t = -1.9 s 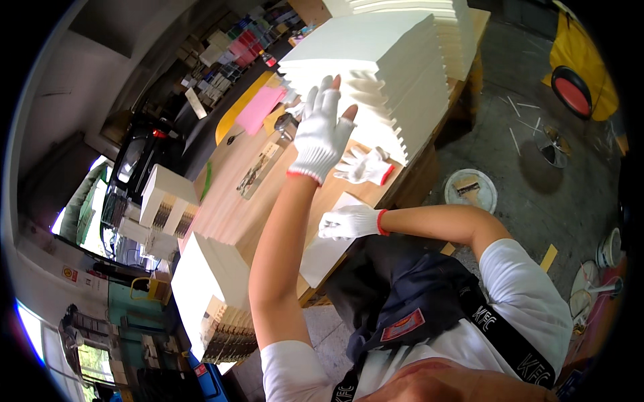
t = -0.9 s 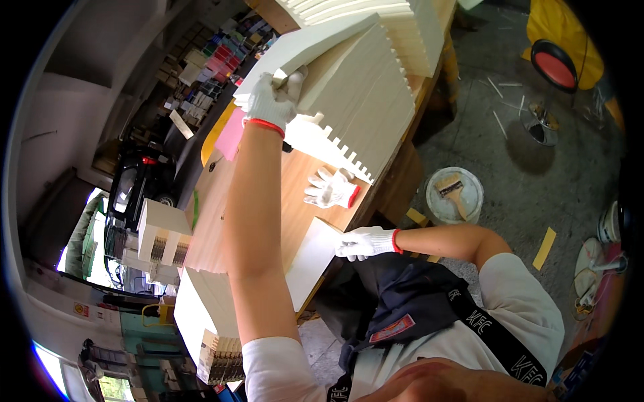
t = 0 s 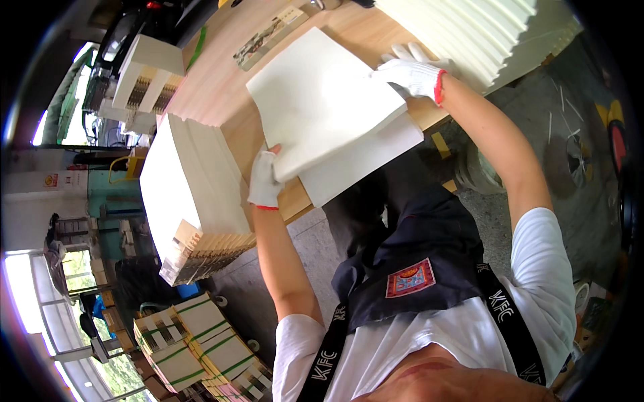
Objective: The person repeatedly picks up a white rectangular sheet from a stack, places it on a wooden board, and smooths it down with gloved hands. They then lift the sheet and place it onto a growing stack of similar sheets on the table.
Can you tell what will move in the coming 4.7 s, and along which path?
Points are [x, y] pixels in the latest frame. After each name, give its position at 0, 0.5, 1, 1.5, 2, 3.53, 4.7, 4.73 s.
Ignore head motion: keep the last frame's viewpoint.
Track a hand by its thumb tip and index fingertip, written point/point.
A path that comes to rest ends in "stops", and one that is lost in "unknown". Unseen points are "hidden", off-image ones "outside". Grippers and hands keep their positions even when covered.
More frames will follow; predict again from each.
printed paper strip with white back: [362, 161] [362, 161] [359, 160] [356, 162] [358, 162] [377, 151] [345, 135] [345, 136]
left hand: [273, 149]/[273, 137] [297, 153]/[278, 149] [320, 187]/[298, 176] [319, 185]/[298, 176] [316, 185]/[296, 175] [372, 143]/[366, 143] [313, 154]/[302, 160] [313, 154]/[302, 160]
right hand: [368, 76]/[375, 67] [379, 85]/[392, 67] [399, 133]/[404, 93] [401, 130]/[402, 90] [400, 129]/[401, 89] [395, 123]/[386, 105] [376, 122]/[388, 109] [375, 122]/[387, 110]

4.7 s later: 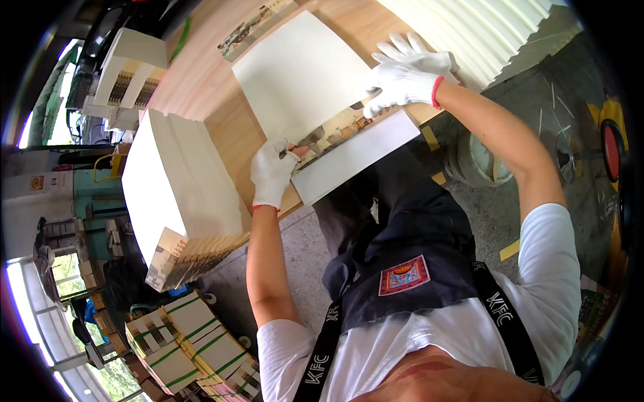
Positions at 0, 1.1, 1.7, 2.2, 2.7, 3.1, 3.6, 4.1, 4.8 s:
thick pad of white paper sheets: [307, 84] [307, 84] [307, 84] [307, 84] [307, 84] [307, 84] [311, 80] [293, 79] [131, 190]
spare white glove with red cuff: [416, 56] [422, 62] [341, 144] [303, 164] [317, 154] [404, 63] [417, 61] stops
printed paper strip with white back: [337, 131] [338, 135] [340, 127] [340, 127] [340, 127] [340, 127] [337, 129] [317, 114] [163, 244]
left hand: [301, 149]/[290, 155] [311, 137]/[339, 119] [314, 129]/[346, 115] [359, 124]/[347, 107] [306, 127]/[353, 112] [342, 130]/[355, 113] [289, 161]/[293, 157] [262, 141]/[268, 135] [139, 273]/[139, 264]
right hand: [369, 115]/[381, 103] [378, 79]/[378, 68] [364, 144]/[357, 137] [316, 165]/[312, 160] [330, 148]/[333, 145] [393, 88]/[385, 64] [388, 81]/[379, 60] [336, 53]/[325, 66] [168, 157]/[181, 135]

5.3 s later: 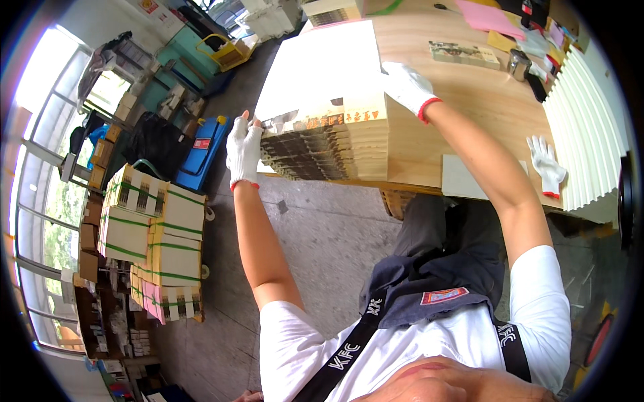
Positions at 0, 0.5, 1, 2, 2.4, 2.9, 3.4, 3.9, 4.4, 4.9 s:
left hand: [257, 121]/[245, 112] [499, 89]/[507, 48] [609, 123]/[609, 144] [590, 79]/[594, 83] [445, 116]/[448, 102] [435, 146]/[420, 132] [435, 182]/[426, 158] [435, 183]/[425, 160] [438, 181]/[427, 156] [438, 182]/[427, 154]
right hand: [370, 71]/[387, 81] [457, 135]/[455, 139] [522, 187]/[514, 189] [536, 199]/[525, 200] [551, 140]/[533, 142] [517, 148]/[524, 155] [507, 191]/[526, 167] stops

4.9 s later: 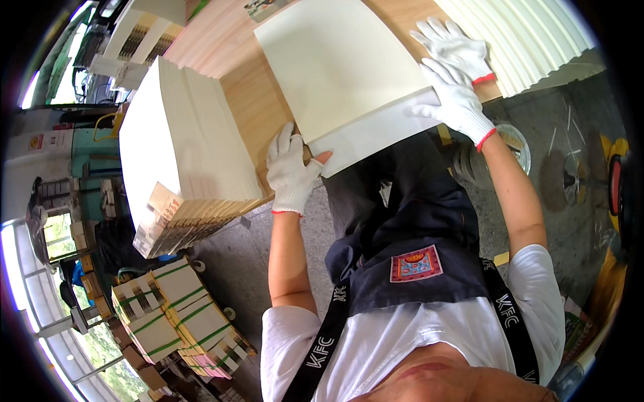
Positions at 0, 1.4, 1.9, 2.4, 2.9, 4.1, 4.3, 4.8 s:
thick pad of white paper sheets: [338, 63] [334, 50] [334, 50] [334, 50] [334, 50] [334, 50] [337, 52] [328, 43]
spare white glove with red cuff: [456, 49] [456, 49] [456, 49] [454, 43] [351, 119] [458, 61] stops
printed paper strip with white back: [376, 133] [366, 101] [366, 103] [368, 102] [358, 104] [358, 104] [363, 104] [360, 78]
left hand: [327, 155]/[298, 135] [326, 120]/[312, 121] [329, 120]/[320, 91] [329, 113]/[370, 93] [350, 95]/[385, 86] [375, 140]/[380, 123] [313, 134]/[329, 126] [297, 98]/[306, 93]
right hand: [414, 107]/[426, 62] [394, 90]/[410, 82] [391, 86]/[399, 81] [433, 44]/[424, 28] [368, 125]/[364, 115] [425, 87]/[405, 73] [435, 72]/[414, 67] [381, 19]/[372, 27]

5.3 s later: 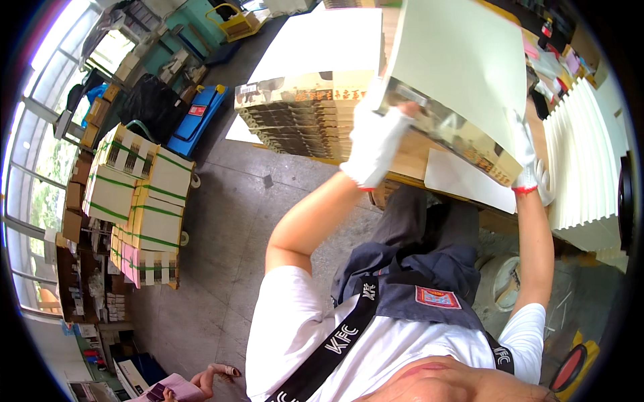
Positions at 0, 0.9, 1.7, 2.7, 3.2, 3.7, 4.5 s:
thick pad of white paper sheets: [458, 80] [317, 47] [348, 39] stops
thick pad of white paper sheets: hidden hidden hidden hidden hidden [547, 130] [473, 132]
printed paper strip with white back: [453, 134] [310, 85] [302, 80] stops
left hand: [410, 102]/[398, 76] [236, 88]/[224, 80] [591, 195]/[605, 182] unknown
right hand: [507, 118]/[499, 106] [367, 51]/[383, 60] [470, 169]/[483, 144] [500, 239]/[501, 218] [491, 243]/[488, 225] [567, 178]/[551, 168] [507, 149]/[514, 155]

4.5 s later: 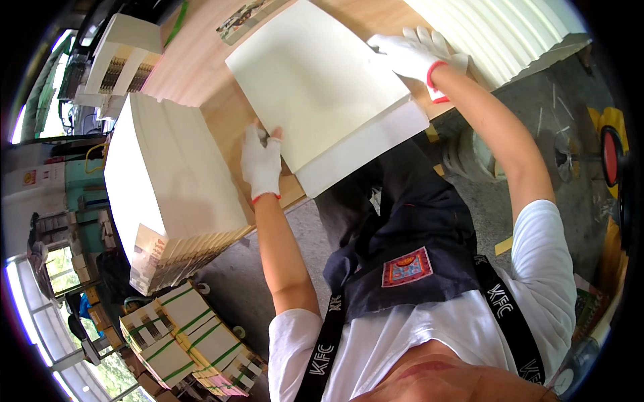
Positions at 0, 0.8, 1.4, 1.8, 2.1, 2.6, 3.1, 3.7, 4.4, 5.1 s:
printed paper strip with white back: [364, 149] [360, 150] [359, 149] [360, 149] [360, 149] [360, 147] [357, 149] [366, 143] [366, 140] [343, 122]
left hand: [276, 133]/[264, 132] [316, 175]/[281, 152] [279, 127]/[264, 127] [309, 173]/[284, 154] [312, 175]/[286, 159] [308, 175]/[283, 158] [309, 176]/[283, 158] [397, 150]/[387, 128] [332, 164]/[332, 123] [306, 142]/[295, 141]
right hand: [367, 57]/[384, 49] [403, 117]/[405, 73] [400, 119]/[404, 72] [407, 117]/[406, 71] [404, 116]/[407, 69] [402, 121]/[405, 74] [400, 120]/[404, 72] [408, 96]/[408, 68] [382, 98]/[380, 93] [374, 101]/[385, 96]

